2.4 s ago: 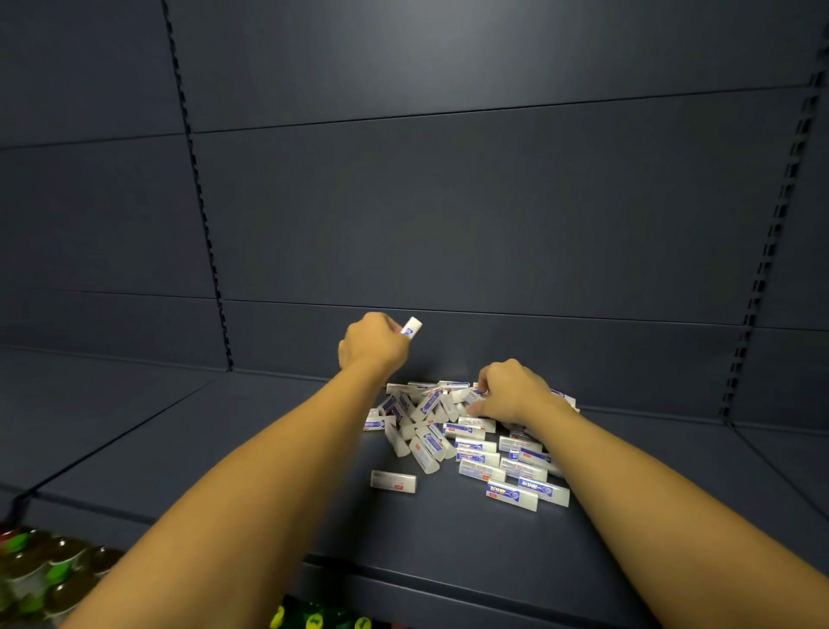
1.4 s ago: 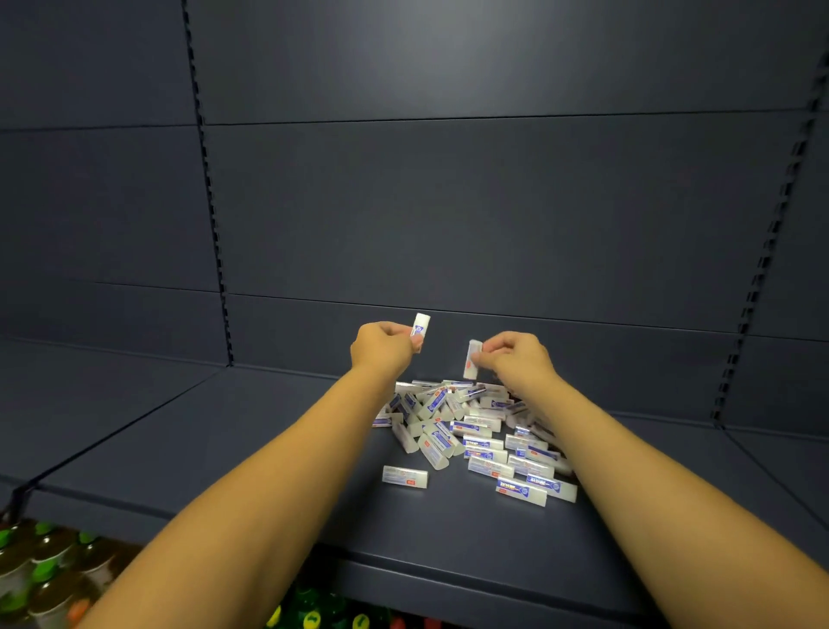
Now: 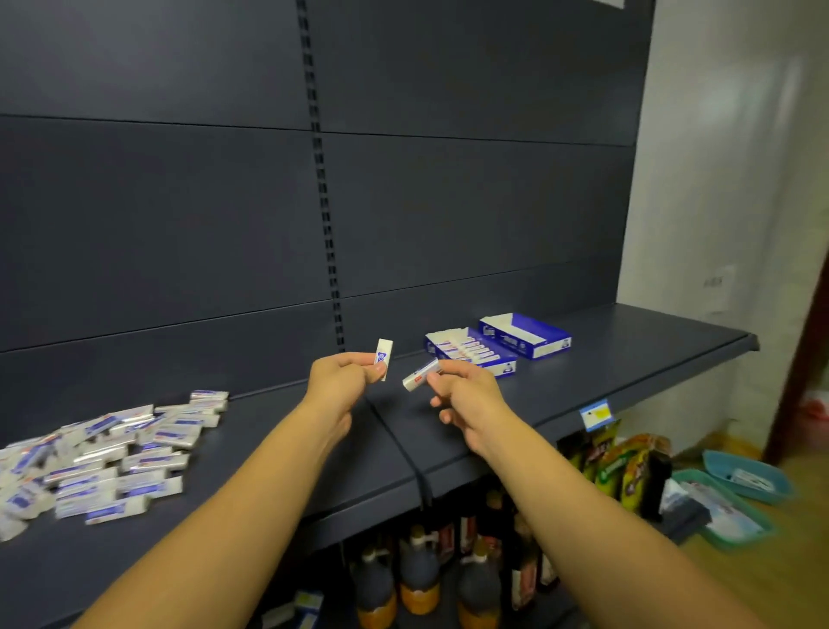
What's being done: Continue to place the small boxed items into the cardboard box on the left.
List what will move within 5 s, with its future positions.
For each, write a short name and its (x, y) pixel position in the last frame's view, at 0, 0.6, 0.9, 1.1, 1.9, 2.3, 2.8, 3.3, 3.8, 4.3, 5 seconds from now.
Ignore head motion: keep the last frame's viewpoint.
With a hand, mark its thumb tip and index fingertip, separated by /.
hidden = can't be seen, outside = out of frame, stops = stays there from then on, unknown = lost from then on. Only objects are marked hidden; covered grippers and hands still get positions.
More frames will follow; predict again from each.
white eraser with blue label: (383, 357) (448, 323) (450, 305) (446, 305) (434, 322) (443, 324) (439, 326) (439, 328) (443, 332) (446, 335) (447, 338)
white eraser with blue label: (421, 375) (487, 336) (486, 314) (481, 312) (462, 323) (467, 325) (470, 329) (469, 341) (473, 357) (468, 364) (464, 368)
left hand: (382, 371)/(380, 361) (448, 330)/(445, 326) (449, 312)/(447, 308) (445, 311)/(442, 307) (433, 328)/(434, 323) (441, 329)/(441, 325) (437, 330)/(438, 327) (437, 331)/(436, 329) (440, 336)/(440, 332) stops
right hand: (429, 378)/(425, 369) (496, 338)/(490, 333) (495, 314)/(488, 312) (488, 311)/(482, 309) (468, 321)/(462, 316) (471, 322)/(460, 313) (476, 327)/(473, 324) (471, 340)/(473, 332) (468, 347)/(472, 343) (465, 361)/(471, 356) (466, 367)/(462, 361)

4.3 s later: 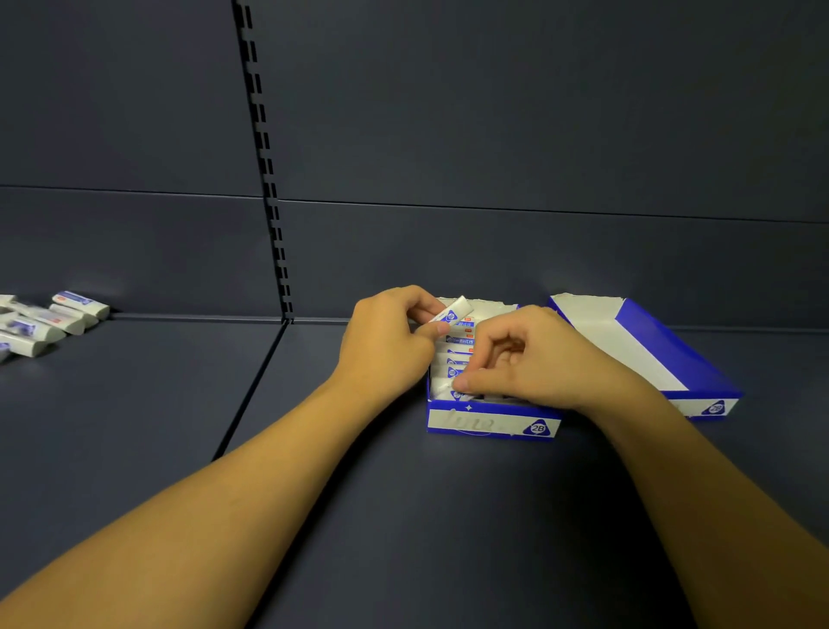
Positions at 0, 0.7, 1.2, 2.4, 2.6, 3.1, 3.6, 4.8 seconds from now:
white eraser with blue label: (449, 315) (452, 321) (452, 322) (470, 308) (475, 313) (516, 370) (507, 395) (508, 400)
left hand: (441, 321)/(442, 314) (443, 325)/(445, 319) (443, 328)/(446, 322) (471, 316)/(466, 314) (462, 307)/(469, 321) (457, 357)/(457, 358) (454, 349)/(455, 348) (448, 362)/(449, 362)
right hand: (452, 385)/(473, 376) (457, 393)/(458, 376) (445, 389)/(449, 384) (481, 323)/(482, 300) (478, 324)/(481, 304) (522, 369)/(513, 356) (513, 393)/(505, 374) (511, 395)/(509, 385)

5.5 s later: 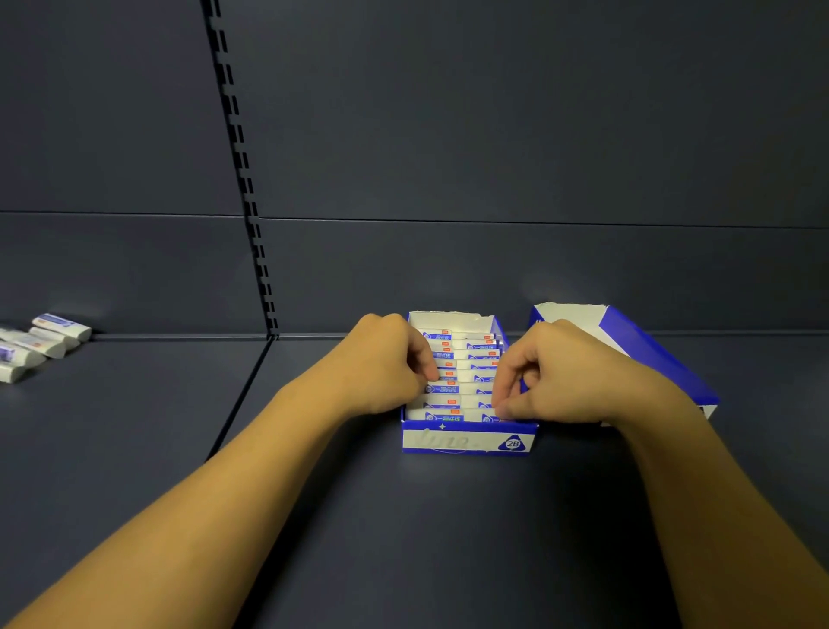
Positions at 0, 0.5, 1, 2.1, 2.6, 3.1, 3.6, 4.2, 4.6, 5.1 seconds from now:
white eraser with blue label: hidden hidden hidden hidden outside outside outside outside (181, 430) (450, 443)
white eraser with blue label: hidden hidden hidden hidden hidden hidden hidden outside (96, 378) (318, 399)
left hand: (423, 378)/(431, 374) (393, 327)/(414, 321) (44, 418)/(77, 415) outside outside outside outside outside (83, 384)/(104, 370) (313, 405)/(322, 387)
right hand: (491, 407)/(494, 398) (493, 328)/(483, 338) (293, 350)/(272, 350) outside outside outside outside outside/(4, 359) (176, 445)/(200, 425) (426, 465)/(463, 438)

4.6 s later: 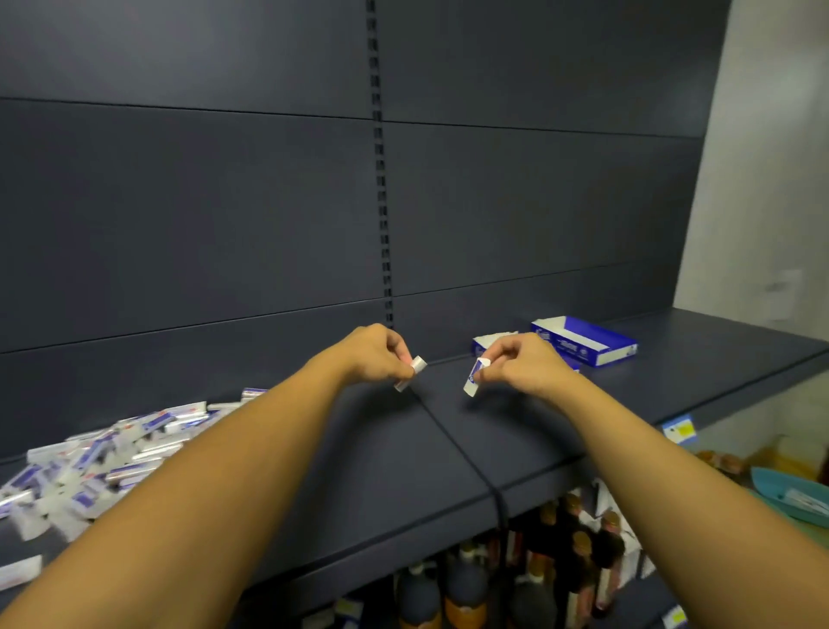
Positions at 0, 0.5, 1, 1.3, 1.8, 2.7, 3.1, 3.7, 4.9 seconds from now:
white eraser with blue label: (475, 376) (569, 359) (555, 330) (539, 329) (529, 343) (530, 359) (539, 357) (542, 362) (539, 381)
white eraser with blue label: (411, 374) (506, 361) (520, 327) (504, 328) (489, 320) (496, 327) (507, 335) (494, 332) (501, 332)
left hand: (408, 376)/(409, 370) (507, 362)/(503, 356) (519, 329)/(518, 325) (502, 331)/(500, 328) (491, 325)/(489, 321) (497, 333)/(494, 327) (509, 342)/(508, 333) (496, 336)/(494, 331) (504, 339)/(501, 330)
right hand: (477, 382)/(484, 371) (562, 370)/(569, 358) (557, 334)/(558, 327) (542, 331)/(545, 325) (528, 344)/(531, 334) (527, 362)/(531, 350) (537, 359)/(542, 345) (540, 365)/(539, 350) (541, 379)/(538, 378)

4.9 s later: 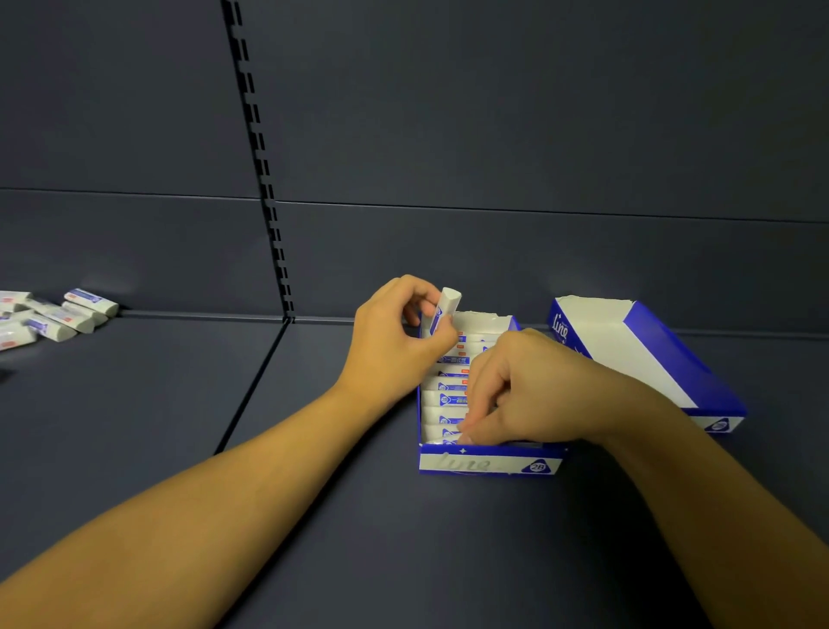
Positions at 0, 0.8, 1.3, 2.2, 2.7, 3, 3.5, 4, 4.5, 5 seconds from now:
white eraser with blue label: (443, 313) (449, 310) (476, 325) (510, 369) (509, 435) (509, 435) (512, 438) (509, 436) (508, 434) (514, 428)
left hand: (446, 326)/(443, 309) (451, 321)/(447, 308) (483, 337)/(469, 324) (459, 348)/(462, 349) (458, 354)/(459, 355) (456, 354)/(458, 356) (498, 423)/(500, 419) (478, 440)/(484, 432) (467, 438)/(476, 430) (392, 291)/(403, 291)
right hand: (456, 433)/(461, 424) (470, 400)/(467, 391) (482, 348)/(492, 323) (522, 376)/(512, 367) (518, 438)/(514, 420) (515, 441)/(515, 424) (517, 435)/(515, 429) (516, 437)/(513, 425) (515, 440)/(521, 436) (507, 299)/(507, 292)

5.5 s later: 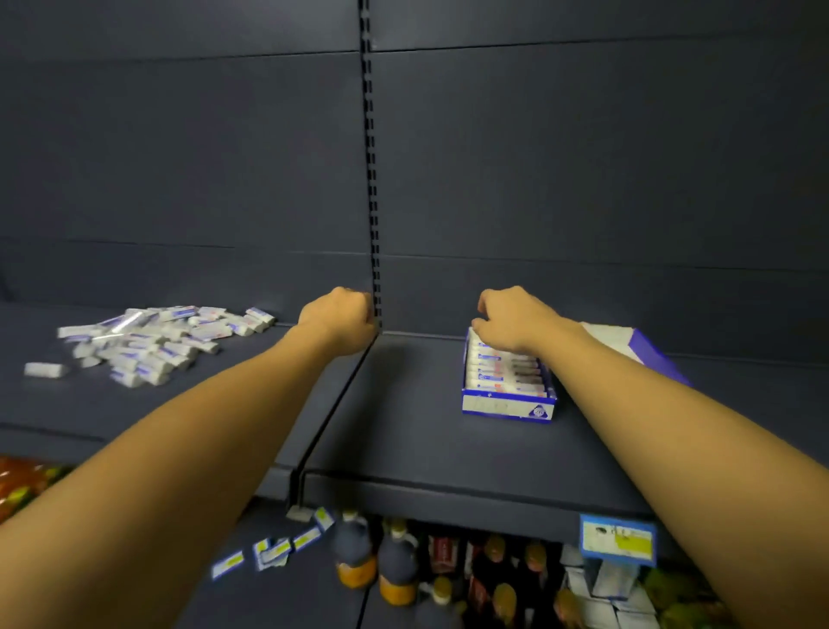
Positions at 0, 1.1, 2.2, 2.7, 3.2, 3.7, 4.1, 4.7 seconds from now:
white eraser with blue label: hidden hidden hidden (103, 309) (87, 300) (171, 290) (225, 305) (321, 328)
white eraser with blue label: hidden hidden hidden (174, 313) (178, 310) (216, 291) (274, 321) (388, 350)
left hand: (366, 318)/(365, 321) (21, 360)/(46, 333) (123, 323)/(120, 325) (98, 317)/(98, 312) (83, 308)/(82, 305) (167, 301)/(167, 297) (225, 319)/(218, 315) (319, 342)/(311, 342)
right hand: (478, 321)/(487, 316) (152, 342)/(175, 332) (190, 307)/(186, 302) (175, 312)/(175, 310) (182, 309)/(178, 306) (218, 298)/(219, 292) (272, 326)/(278, 322) (384, 356)/(396, 354)

